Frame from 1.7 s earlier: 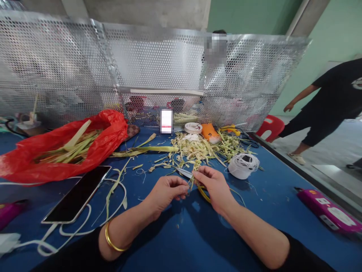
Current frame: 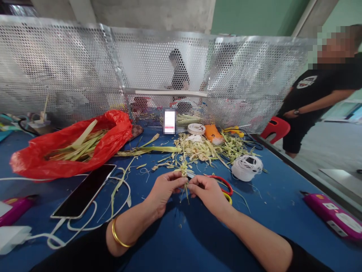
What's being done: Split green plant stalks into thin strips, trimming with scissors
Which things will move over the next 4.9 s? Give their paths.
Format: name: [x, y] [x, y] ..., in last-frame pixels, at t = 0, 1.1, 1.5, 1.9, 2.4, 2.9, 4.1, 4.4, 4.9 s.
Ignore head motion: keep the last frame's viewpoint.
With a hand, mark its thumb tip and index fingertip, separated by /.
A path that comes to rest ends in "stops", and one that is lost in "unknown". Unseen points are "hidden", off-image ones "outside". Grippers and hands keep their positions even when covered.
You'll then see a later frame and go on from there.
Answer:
small woven leaf figure: [184, 175] [184, 176] [184, 180] [185, 182] [191, 187] [192, 190] hidden hidden hidden
broad green husk leaf: [161, 149] [161, 149] [161, 149] [161, 149] [161, 149] [161, 149] [161, 149] [161, 149] [165, 142]
left hand: [190, 180]/[186, 179] [190, 178]/[185, 183] [189, 179]/[185, 184] [189, 179]/[185, 185] [197, 189]/[193, 193] [194, 182]/[199, 190] [195, 187]/[193, 191] [187, 180]/[189, 185] [161, 144]/[161, 146]
right hand: [187, 186]/[190, 190] [186, 184]/[187, 190] [185, 190]/[189, 196] [185, 192]/[189, 196] [193, 177]/[193, 178] [195, 176]/[193, 178] [245, 127]/[247, 121] [201, 178]/[199, 180] [201, 181]/[200, 182]

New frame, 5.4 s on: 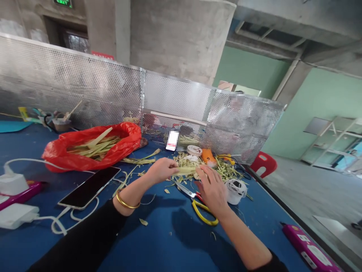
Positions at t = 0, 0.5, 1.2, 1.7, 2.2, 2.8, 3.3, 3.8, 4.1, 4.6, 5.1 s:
broad green husk leaf: [186, 171] [180, 170] [178, 169] [178, 172] [192, 168] [189, 168] [179, 169] [176, 168] [176, 168] [190, 177] [191, 174]
left hand: [179, 170]/[178, 175] [181, 169]/[176, 169] [182, 172]/[181, 173] [188, 180]/[187, 179] [174, 172]/[174, 170] [174, 163]/[171, 167] [185, 180]/[185, 179] [180, 177]/[180, 175] [183, 174]/[181, 175] [191, 187]/[189, 184] [188, 182]/[188, 183]
right hand: [198, 180]/[195, 169] [183, 184]/[185, 193] [184, 182]/[184, 188] [190, 183]/[189, 191] [200, 178]/[200, 185] [195, 175]/[195, 181] [188, 180]/[187, 186] [184, 186]/[186, 192] [185, 183]/[187, 193] [189, 182]/[191, 186] [188, 182]/[190, 187]

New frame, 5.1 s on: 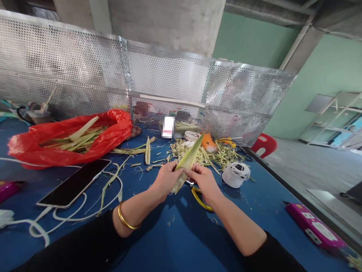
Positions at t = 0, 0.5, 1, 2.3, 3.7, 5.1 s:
broad green husk leaf: [188, 161] [188, 160] [187, 159] [183, 154] [189, 163] hidden
thin pale husk strip: hidden hidden hidden [188, 160] [179, 190] hidden
left hand: [185, 170]/[185, 171] [183, 172]/[183, 172] [182, 172]/[182, 172] [178, 167]/[178, 169] [183, 172]/[183, 178] unknown
right hand: [184, 170]/[188, 175] [182, 171]/[186, 176] [183, 171]/[187, 177] [189, 165]/[191, 176] [188, 166]/[190, 176] [197, 164]/[198, 166]

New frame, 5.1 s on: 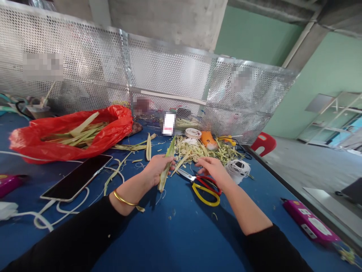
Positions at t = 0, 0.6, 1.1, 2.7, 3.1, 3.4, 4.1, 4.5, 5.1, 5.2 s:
scissors with red and yellow handles: [200, 185] [196, 185] [207, 187] [206, 193] stops
broad green husk leaf: hidden [171, 162] [175, 164] [135, 149] [119, 132] [122, 135] [126, 138] stops
thin pale husk strip: hidden hidden hidden [152, 140] [138, 119] [140, 121] [142, 123] [144, 126] [142, 123] [142, 124]
right hand: [198, 160]/[198, 163] [207, 191]/[203, 182] [221, 198]/[214, 177] [134, 226]/[131, 200] [126, 167]/[122, 167] [127, 164]/[126, 166] [186, 151]/[181, 145] [150, 173]/[154, 166] [127, 166]/[133, 156] [121, 176]/[130, 160]

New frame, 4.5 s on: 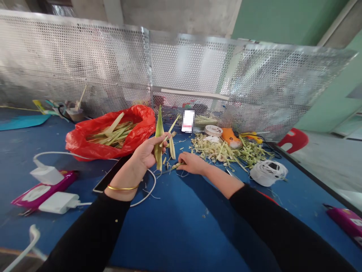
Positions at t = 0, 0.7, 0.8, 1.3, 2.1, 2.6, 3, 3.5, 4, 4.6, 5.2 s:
scissors with red and yellow handles: [257, 193] [257, 193] [257, 193] [257, 193] [257, 193] [257, 193] [257, 193] [257, 193] [257, 193] [262, 199] [242, 205]
broad green husk leaf: [159, 138] [157, 137] [157, 137] [161, 140] [152, 135] [146, 134] [150, 136] [147, 136] [167, 145] [193, 156] [208, 168]
thin pale husk strip: [174, 125] [172, 122] [171, 123] [174, 128] [167, 121] [160, 119] [163, 121] [160, 120] [180, 135] [204, 144] [226, 154]
left hand: [166, 137]/[167, 133] [164, 136]/[165, 132] [164, 136]/[165, 132] [168, 138]/[169, 134] [159, 133]/[159, 129] [153, 130]/[153, 125] [156, 132]/[157, 128] [155, 131]/[155, 127] [174, 144]/[175, 139] [202, 151]/[200, 148] [219, 166]/[218, 163]
right hand: [176, 169]/[179, 163] [156, 163]/[159, 153] [152, 172]/[157, 157] [202, 159]/[200, 147] [152, 200]/[158, 192] [141, 178]/[145, 173] [135, 183]/[133, 183] [207, 140]/[206, 140] [243, 169]/[240, 163] [259, 207]/[248, 188] [226, 152]/[220, 158]

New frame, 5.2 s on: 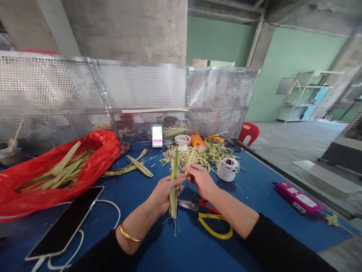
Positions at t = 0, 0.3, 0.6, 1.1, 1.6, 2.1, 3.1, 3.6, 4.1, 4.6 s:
broad green husk leaf: [174, 184] [170, 182] [173, 185] [183, 184] [184, 181] [187, 182] [186, 177] [187, 180] [185, 181] [185, 183]
thin pale husk strip: [188, 165] [207, 162] [200, 184] hidden hidden hidden hidden hidden hidden hidden
left hand: [184, 179]/[184, 176] [178, 175]/[179, 175] [177, 177]/[177, 176] [189, 182]/[187, 182] [189, 179]/[188, 182] [191, 180]/[190, 186] [188, 177]/[189, 178] [186, 177]/[184, 183] [189, 179]/[186, 185] [191, 181]/[188, 185]
right hand: [187, 164]/[185, 171] [202, 162]/[203, 167] [195, 176]/[197, 179] [183, 190]/[188, 194] [185, 185]/[189, 186] [187, 188]/[189, 190] [191, 184]/[186, 182] [188, 182]/[187, 182] [186, 190]/[187, 187] [188, 192]/[187, 186]

